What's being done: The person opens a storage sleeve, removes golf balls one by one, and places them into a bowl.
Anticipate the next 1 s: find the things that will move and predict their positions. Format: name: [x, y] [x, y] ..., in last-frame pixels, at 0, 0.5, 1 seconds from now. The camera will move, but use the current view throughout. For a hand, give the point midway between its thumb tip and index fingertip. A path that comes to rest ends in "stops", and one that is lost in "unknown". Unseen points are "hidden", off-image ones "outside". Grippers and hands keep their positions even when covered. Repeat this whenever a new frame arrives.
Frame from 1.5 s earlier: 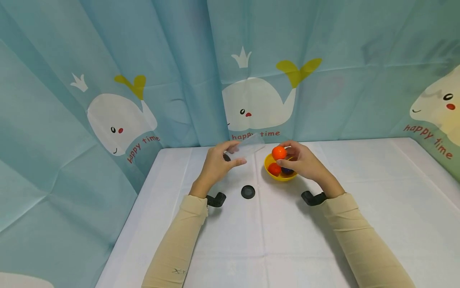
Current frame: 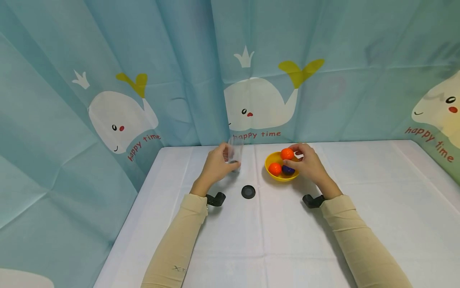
orange golf ball: [287, 154] [284, 157] [279, 162]

